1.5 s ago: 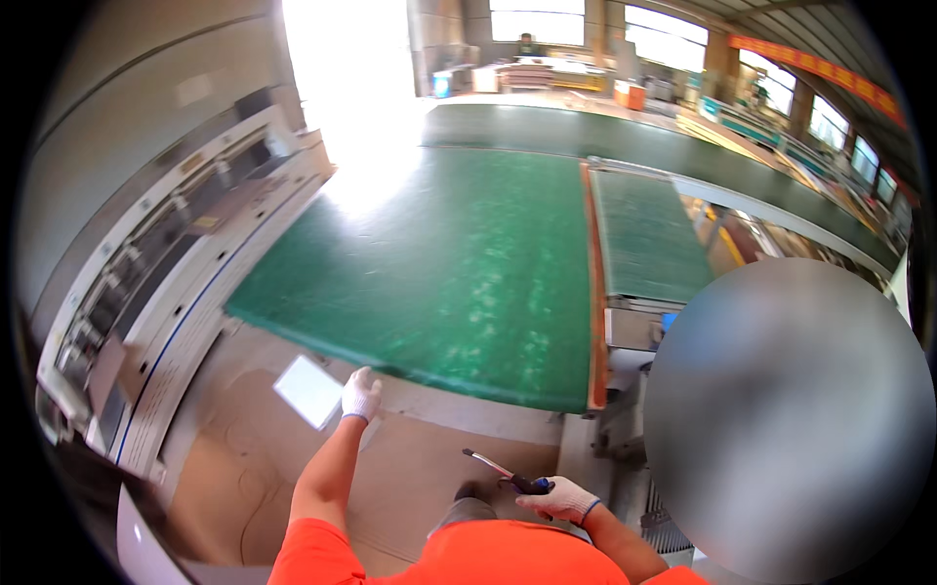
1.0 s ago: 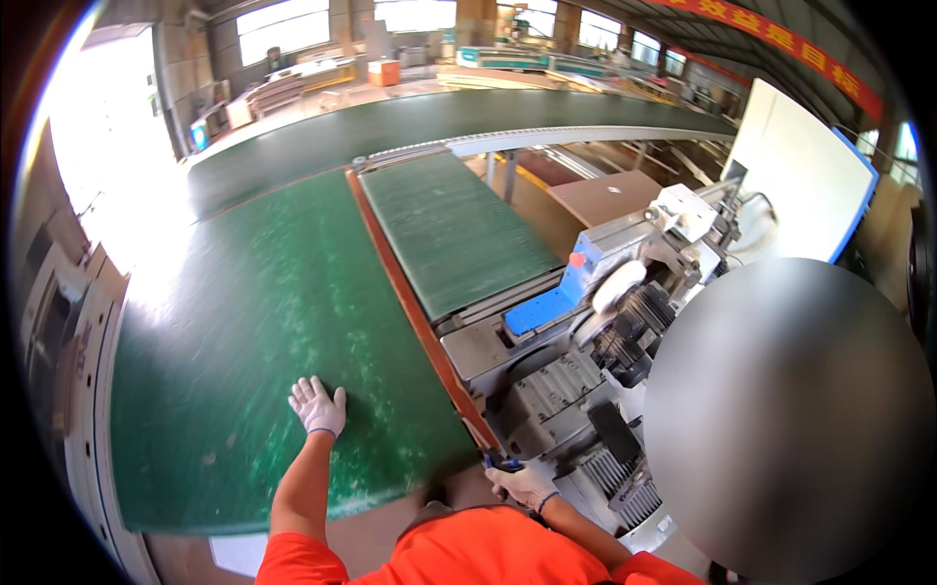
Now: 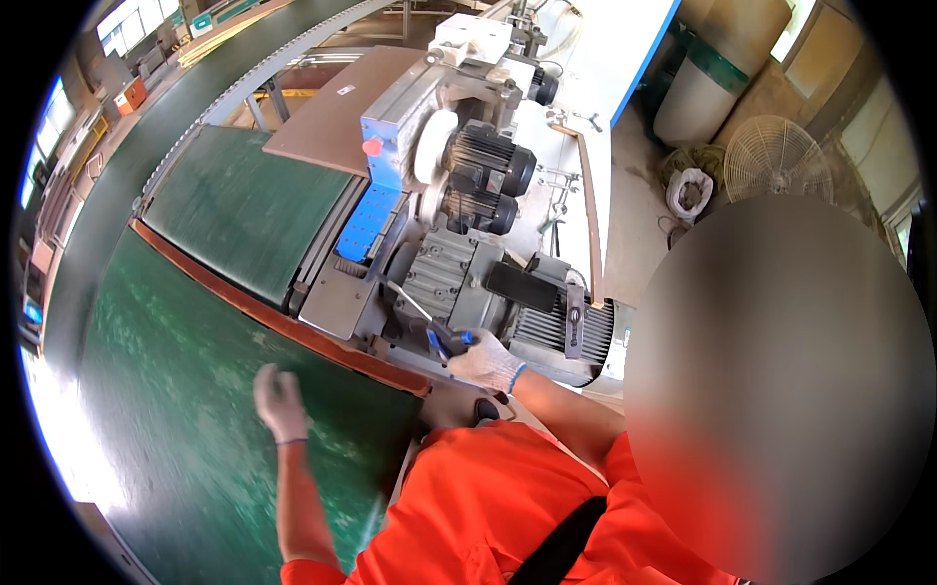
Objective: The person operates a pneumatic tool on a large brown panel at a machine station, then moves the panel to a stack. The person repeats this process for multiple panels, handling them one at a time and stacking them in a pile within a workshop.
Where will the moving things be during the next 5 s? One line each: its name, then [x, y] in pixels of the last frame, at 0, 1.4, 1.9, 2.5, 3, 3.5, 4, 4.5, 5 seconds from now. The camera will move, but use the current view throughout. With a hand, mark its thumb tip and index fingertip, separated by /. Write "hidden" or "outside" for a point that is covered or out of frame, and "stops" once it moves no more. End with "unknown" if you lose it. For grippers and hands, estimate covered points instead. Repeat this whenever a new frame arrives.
blue and black air blow gun: [445, 338] [370, 365] [464, 374] [409, 414] [423, 437] [456, 447] [531, 543] outside outside
brown panel with white label: [348, 114] [348, 114] [292, 263] [287, 326] [368, 425] [502, 527] outside hidden hidden
left hand: [285, 377]/[275, 367] [403, 388]/[393, 363] [204, 287]/[182, 285] [173, 346]/[161, 352] [244, 526]/[240, 537] outside outside [728, 584]/[732, 570] [753, 556]/[752, 545]
right hand: [447, 362]/[441, 349] [396, 397]/[382, 353] [456, 401]/[481, 401] [413, 430]/[429, 433] [431, 450]/[448, 459] [465, 463]/[468, 464] [550, 546]/[544, 541] outside outside

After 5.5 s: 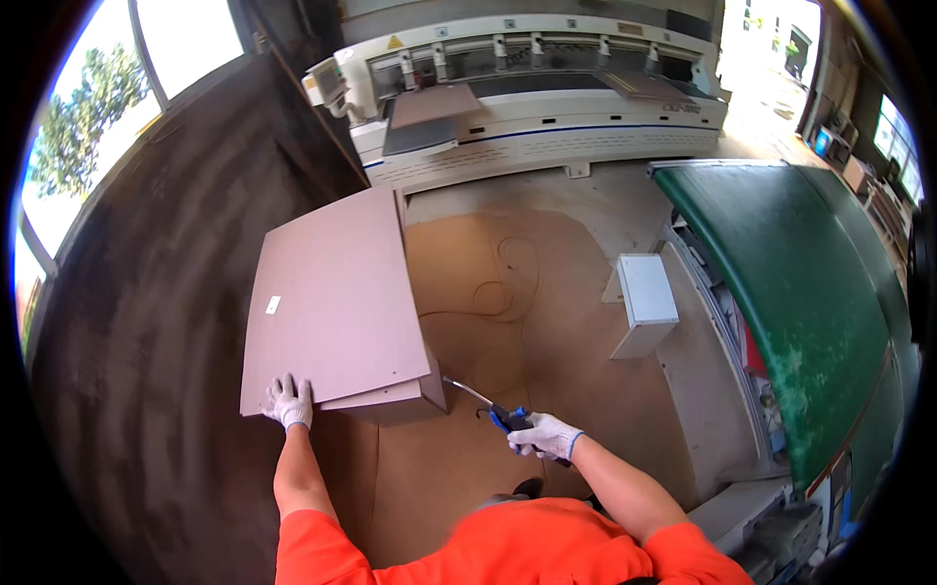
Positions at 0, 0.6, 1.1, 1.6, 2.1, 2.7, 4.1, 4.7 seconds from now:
blue and black air blow gun: [509, 421] [601, 437] [656, 470] [729, 488] [786, 488] [819, 515] hidden [817, 504]
brown panel with white label: [334, 300] [391, 314] [458, 320] [545, 307] stops
brown panel with black-and-white label: hidden hidden hidden hidden hidden hidden [850, 460] [849, 429]
left hand: [305, 384]/[287, 377] [416, 354]/[397, 326] [401, 366]/[383, 337] [673, 370]/[671, 377] [808, 370]/[805, 371] [832, 384]/[836, 375] [857, 385]/[861, 371] [853, 352]/[854, 336]
right hand: [509, 435]/[515, 439] [595, 455]/[600, 466] [661, 490]/[658, 485] [729, 506]/[721, 514] [782, 487]/[769, 497] [819, 510]/[809, 512] [843, 514]/[831, 529] [817, 497]/[807, 503]

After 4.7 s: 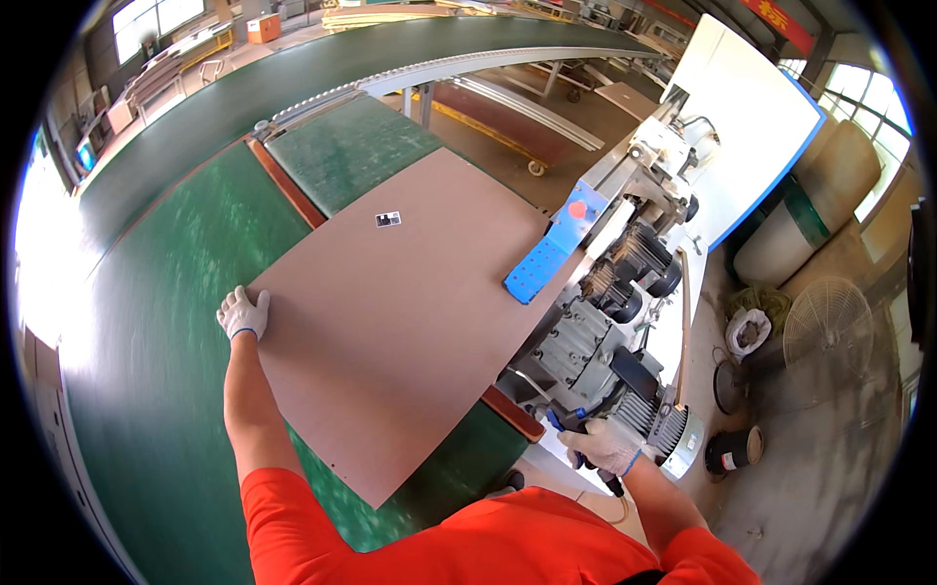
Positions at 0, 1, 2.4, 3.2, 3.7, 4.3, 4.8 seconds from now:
blue and black air blow gun: [570, 423] [549, 468] outside hidden hidden outside outside
brown panel with black-and-white label: [398, 307] [497, 538] hidden hidden hidden hidden hidden
left hand: [264, 294]/[238, 288] [347, 583]/outside outside unknown
right hand: [563, 436]/[573, 455] [551, 474]/[552, 481] outside unknown

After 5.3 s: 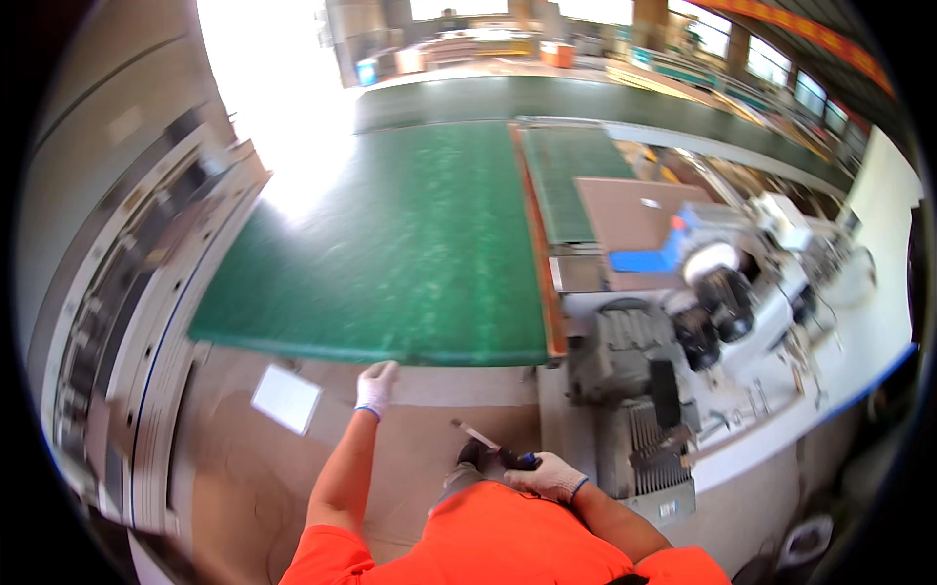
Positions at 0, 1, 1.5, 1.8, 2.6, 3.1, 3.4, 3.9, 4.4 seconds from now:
blue and black air blow gun: [515, 461] [613, 293] [606, 330] [599, 350] [595, 360] [494, 431] [425, 472] [429, 452] [240, 548]
grooved brown panel with white label: [640, 222] [640, 222] [540, 200] [527, 201] [500, 253] [450, 316] [341, 400] [210, 532] hidden
left hand: [396, 363]/[399, 363] [499, 235]/[489, 221] [518, 199]/[507, 185] [533, 195]/[522, 182] [467, 253]/[457, 235] [414, 421]/[379, 406] [367, 467]/[374, 466] [278, 580]/[289, 582] unknown
right hand: [511, 477]/[517, 481] [599, 294]/[607, 309] [594, 332]/[588, 352] [588, 348]/[581, 359] [582, 363]/[585, 370] [485, 439]/[486, 446] [421, 478]/[431, 488] [423, 454]/[427, 453] [242, 558]/[248, 554]

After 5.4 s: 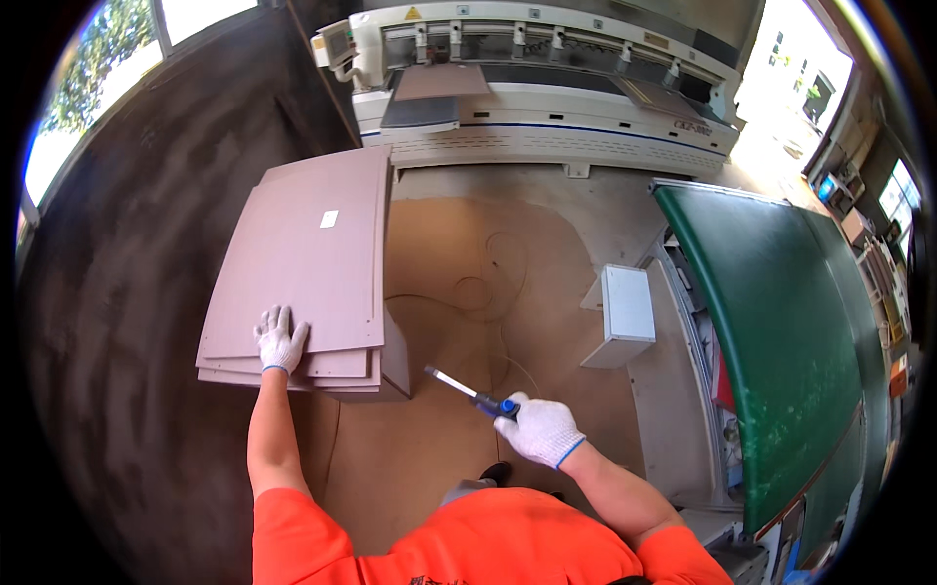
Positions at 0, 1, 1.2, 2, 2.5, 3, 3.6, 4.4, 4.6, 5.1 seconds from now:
blue and black air blow gun: [495, 407] [703, 524] [713, 536] [743, 523] [737, 523] [737, 526] [713, 530] stops
grooved brown panel with white label: [305, 260] [701, 352] [701, 352] hidden hidden hidden hidden hidden hidden hidden
left hand: [302, 329]/[282, 312] [707, 411]/[704, 419] [741, 438]/[737, 446] [793, 446]/[789, 450] [805, 443]/[806, 442] [793, 455]/[795, 452] [782, 459]/[787, 455] stops
right hand: [499, 424]/[514, 415] [695, 534]/[689, 536] [706, 541]/[699, 545] [742, 517]/[733, 523] [738, 517]/[726, 521] [738, 519]/[725, 524] [712, 524]/[701, 528] stops

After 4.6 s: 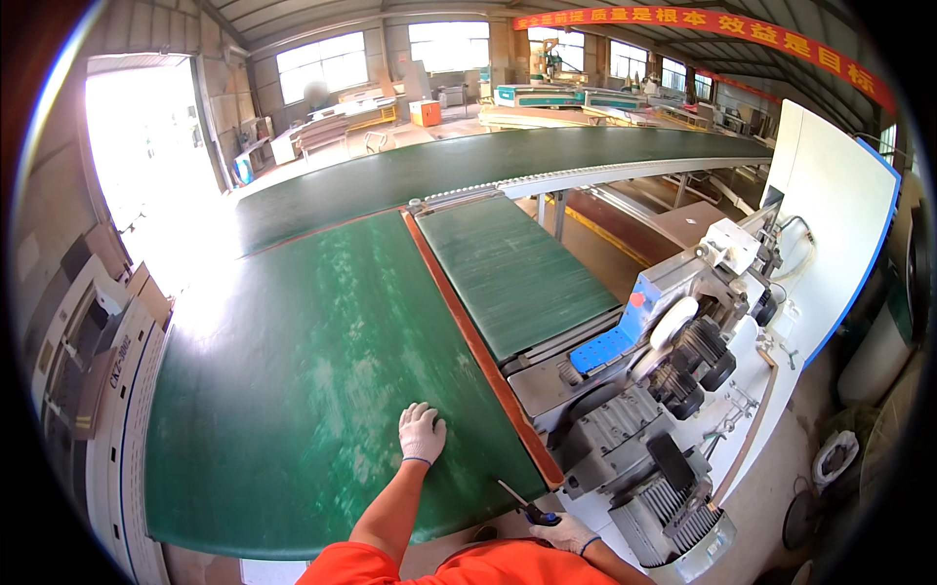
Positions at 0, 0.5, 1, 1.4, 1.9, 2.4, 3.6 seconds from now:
blue and black air blow gun: [539, 516] [538, 516] [540, 514] [543, 509] [608, 464] [602, 412] [636, 413]
brown panel with white label: [688, 222] [688, 222] [688, 222] [688, 222] [688, 222] [688, 222] [530, 309]
left hand: [441, 422]/[435, 413] [444, 424]/[439, 415] [445, 423]/[438, 414] [440, 424]/[434, 415] [433, 420]/[428, 410] [430, 413]/[423, 403] [460, 311]/[449, 295]
right hand: [531, 533]/[537, 532] [530, 531]/[536, 532] [534, 528]/[539, 529] [535, 522]/[539, 527] [596, 471]/[597, 486] [593, 421]/[605, 424] [619, 421]/[636, 437]

